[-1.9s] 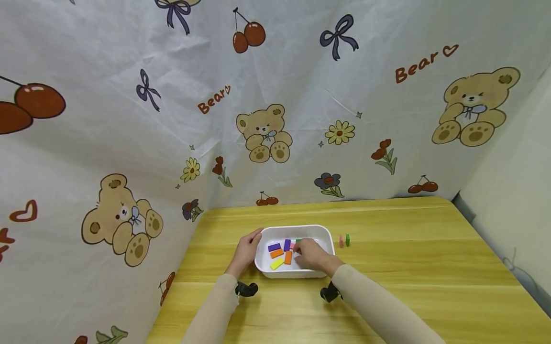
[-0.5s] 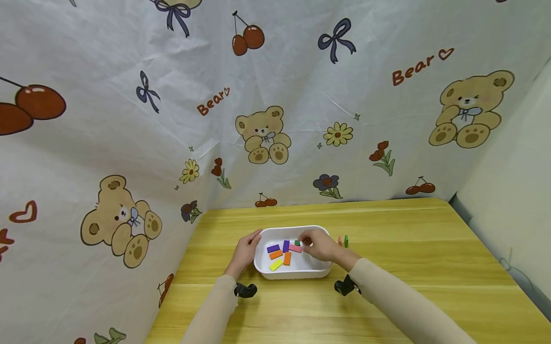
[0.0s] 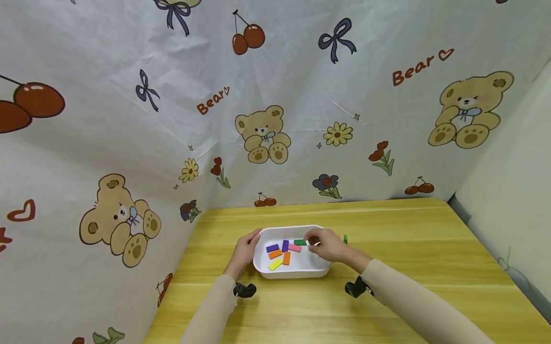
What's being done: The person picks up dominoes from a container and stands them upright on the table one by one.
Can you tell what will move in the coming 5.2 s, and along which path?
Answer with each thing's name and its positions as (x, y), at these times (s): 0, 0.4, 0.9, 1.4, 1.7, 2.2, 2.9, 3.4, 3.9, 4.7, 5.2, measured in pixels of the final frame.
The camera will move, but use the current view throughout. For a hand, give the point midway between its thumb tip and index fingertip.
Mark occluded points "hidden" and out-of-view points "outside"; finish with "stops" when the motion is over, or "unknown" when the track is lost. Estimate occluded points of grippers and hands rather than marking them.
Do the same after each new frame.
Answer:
white domino: (307, 243) (313, 238) (320, 234) (325, 235) (330, 235) (342, 235) (352, 239) (356, 241) (353, 241) stops
right hand: (310, 246) (317, 243) (322, 239) (328, 239) (333, 239) (344, 238) (354, 242) stops

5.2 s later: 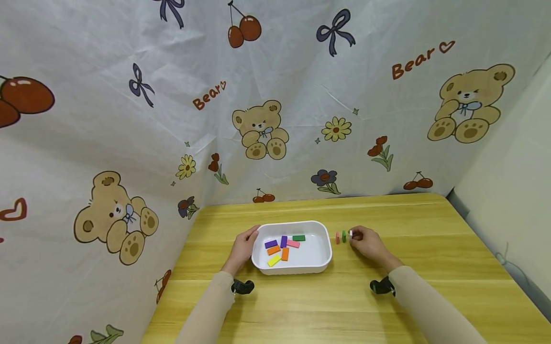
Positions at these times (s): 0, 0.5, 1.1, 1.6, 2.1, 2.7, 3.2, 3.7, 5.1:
right hand: (355, 238) (355, 238) (359, 241) (355, 243) (343, 241) (322, 241) (311, 241) (308, 237) (300, 240)

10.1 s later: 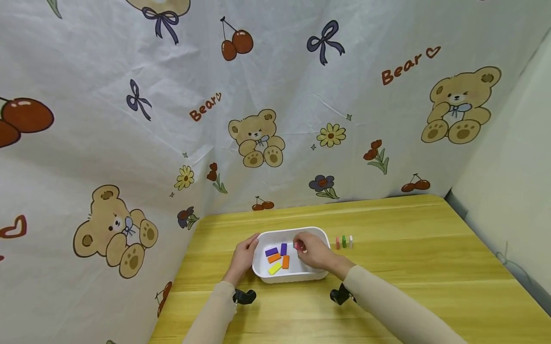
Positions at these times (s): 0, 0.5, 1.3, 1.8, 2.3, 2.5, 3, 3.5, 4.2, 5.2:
pink domino: (299, 246) (304, 247) (311, 245) (317, 244) (324, 244) (327, 244) (336, 241) (346, 240) (357, 239) (360, 241)
right hand: (300, 250) (306, 253) (313, 250) (318, 249) (325, 249) (328, 248) (338, 245) (348, 243) (360, 241) (364, 245)

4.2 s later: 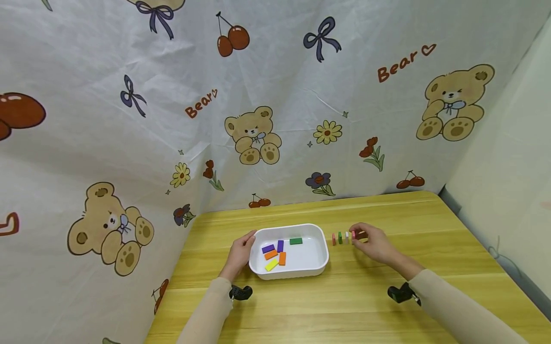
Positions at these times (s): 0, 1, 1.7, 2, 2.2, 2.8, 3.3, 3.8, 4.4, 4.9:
right hand: (355, 238) (360, 241) (359, 241) (358, 241) (357, 241) (358, 241) (362, 239) (356, 227) (325, 234) (315, 240)

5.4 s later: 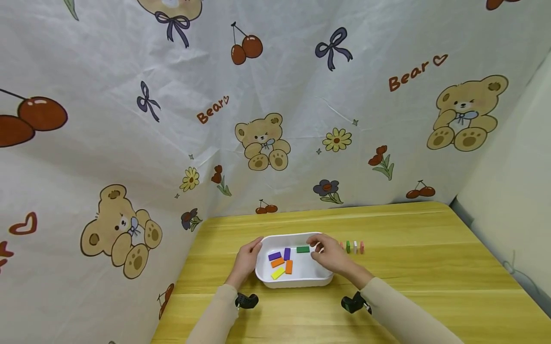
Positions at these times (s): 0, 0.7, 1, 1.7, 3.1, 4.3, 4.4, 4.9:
right hand: (313, 251) (306, 249) (304, 248) (301, 252) (303, 259) (304, 252) stops

